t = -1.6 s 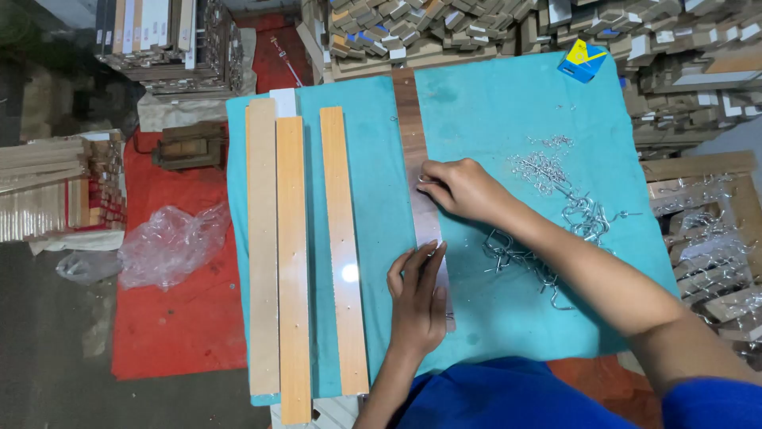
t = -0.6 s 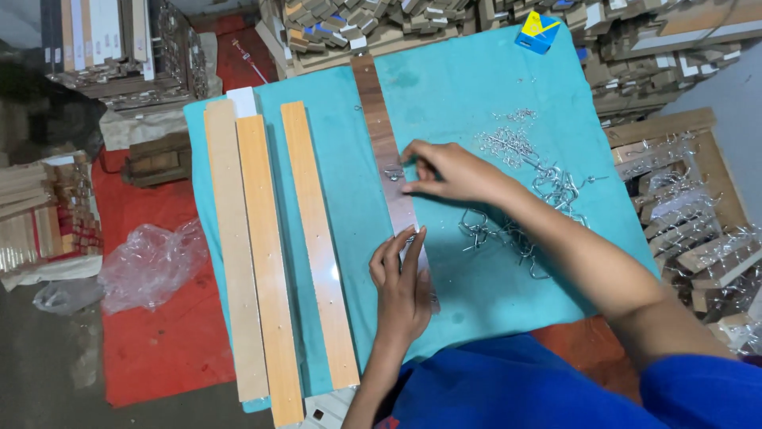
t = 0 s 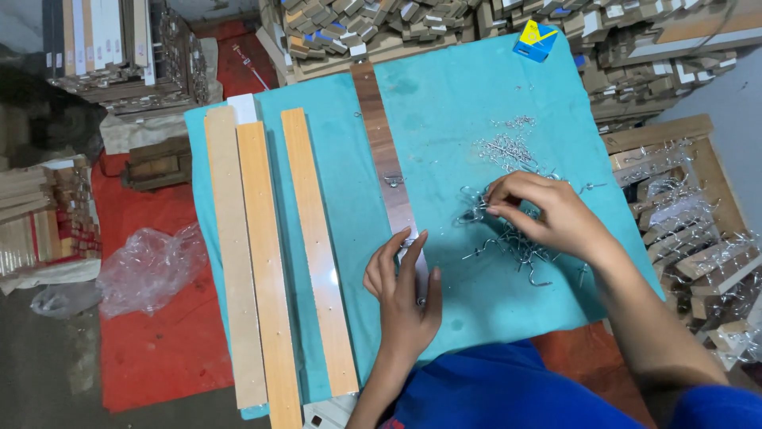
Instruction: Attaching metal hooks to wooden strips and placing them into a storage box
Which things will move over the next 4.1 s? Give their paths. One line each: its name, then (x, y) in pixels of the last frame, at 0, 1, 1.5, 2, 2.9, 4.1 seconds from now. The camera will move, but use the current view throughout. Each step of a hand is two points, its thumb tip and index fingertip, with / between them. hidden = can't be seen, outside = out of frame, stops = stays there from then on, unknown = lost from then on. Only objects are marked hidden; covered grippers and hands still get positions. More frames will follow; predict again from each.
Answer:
metal screw hook: (479, 209) (468, 208) (467, 204) (393, 124) (382, 124) (366, 124)
metal screw hook: hidden hidden (456, 209) (400, 214) (388, 211) (396, 215)
left hand: (434, 270)/(427, 238) (456, 237)/(442, 194) (461, 227)/(457, 204) (400, 229)/(407, 219) (389, 232)/(391, 220) (393, 231)/(400, 223)
right hand: (490, 211)/(497, 209) (484, 216)/(475, 203) (473, 207)/(469, 195) (397, 125)/(399, 123) (390, 121)/(383, 120) (391, 126)/(387, 130)

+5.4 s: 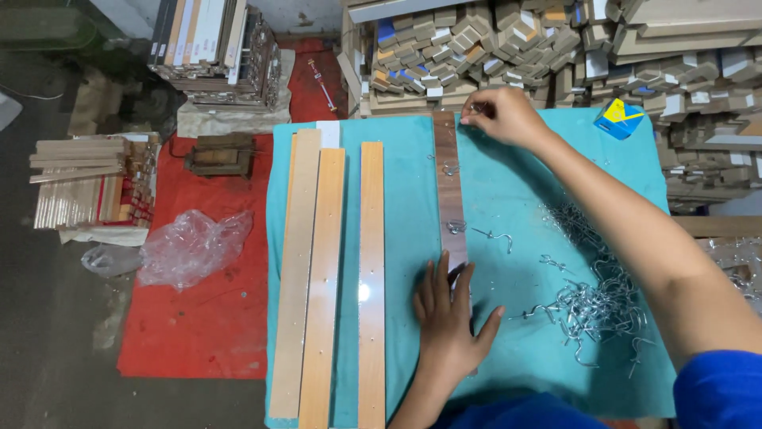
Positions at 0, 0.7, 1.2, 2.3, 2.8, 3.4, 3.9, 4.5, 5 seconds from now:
dark brown wooden strip: (454, 241) (453, 241) (454, 239) (445, 252) (408, 251) outside outside (760, 289) outside
metal screw hook: (472, 110) (447, 112) (441, 118) (438, 136) (438, 136) hidden hidden hidden hidden
left hand: (500, 307)/(471, 267) (489, 304)/(471, 270) (494, 320)/(449, 268) (476, 352)/(443, 285) unknown
right hand: (462, 120)/(463, 117) (455, 118)/(449, 117) (451, 122)/(448, 126) (405, 195)/(431, 151) (409, 218)/(407, 187) outside (750, 287)/(761, 290) (741, 292)/(741, 282) outside

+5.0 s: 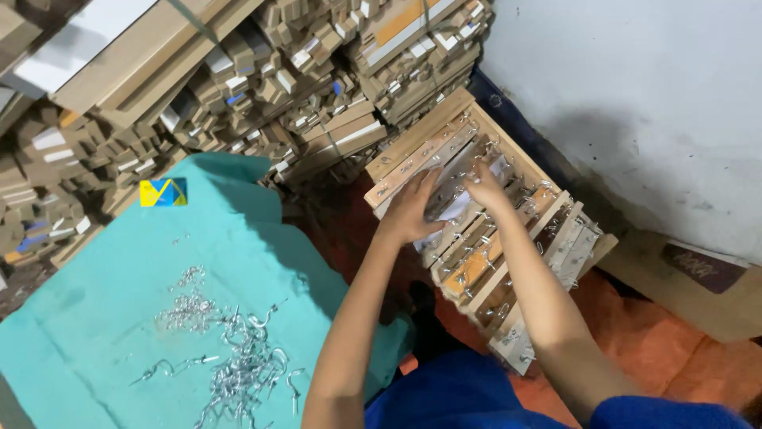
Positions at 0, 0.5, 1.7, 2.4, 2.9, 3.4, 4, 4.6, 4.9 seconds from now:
dark brown wooden strip: (446, 186) (400, 246) hidden hidden hidden hidden hidden hidden hidden
orange-faced wooden strip: outside outside outside outside (144, 422) (148, 407) (170, 394) (119, 426) (116, 415)
left hand: (447, 225)/(439, 167) (288, 369)/(286, 328) outside outside outside outside outside outside/(8, 410) outside
right hand: (461, 182)/(467, 165) (350, 284)/(344, 258) outside outside outside/(135, 400) (145, 403)/(142, 388) (163, 387)/(156, 378) (156, 404)/(130, 410) (145, 406)/(126, 404)

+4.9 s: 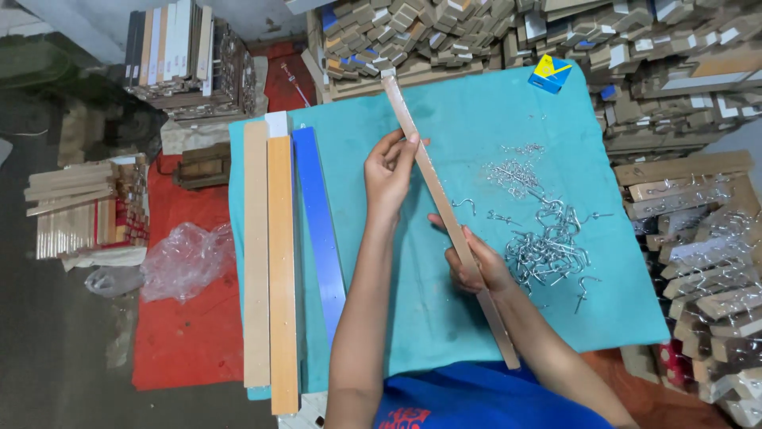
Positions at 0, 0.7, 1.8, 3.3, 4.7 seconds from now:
orange-faced wooden strip: (450, 219) (436, 195) (422, 221) (434, 223) (431, 224)
small metal screw eye: hidden hidden (424, 205) (415, 134) (414, 139)
left hand: (421, 136)/(412, 128) (423, 145)/(407, 129) (415, 195)/(398, 167) (435, 198)/(414, 168) (431, 199)/(409, 169)
right hand: (466, 228)/(433, 220) (444, 216)/(442, 182) (427, 218)/(428, 209) (417, 139)/(417, 135) (420, 141)/(421, 141)

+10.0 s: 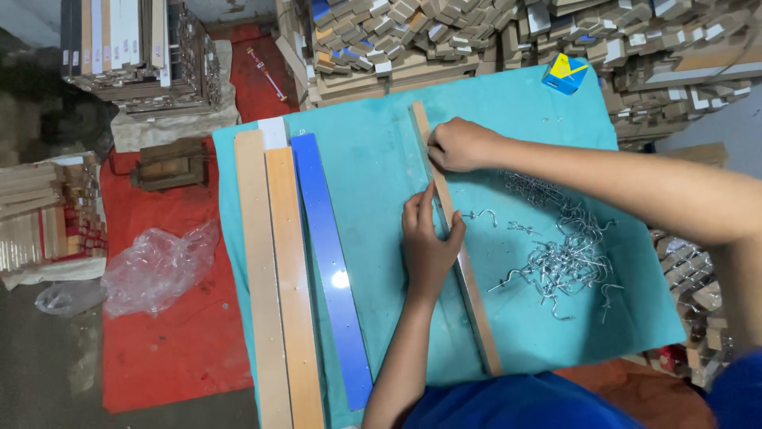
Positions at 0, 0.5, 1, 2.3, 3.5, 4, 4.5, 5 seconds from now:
orange-faced wooden strip: (456, 238) (448, 234) (441, 199) (439, 194) stops
small metal screw eye: hidden (521, 157) (507, 201) (462, 282) (463, 287) (459, 284) (466, 291) (464, 284)
left hand: (454, 216)/(432, 184) (444, 208)/(426, 187) (446, 202)/(422, 169) (473, 313)/(453, 263) stops
right hand: (430, 152)/(442, 160) (523, 159)/(523, 154) (511, 202)/(508, 193) (466, 288)/(473, 282) (464, 296)/(457, 280) (456, 289)/(465, 292) (461, 287)/(465, 290) (465, 301)/(459, 279)

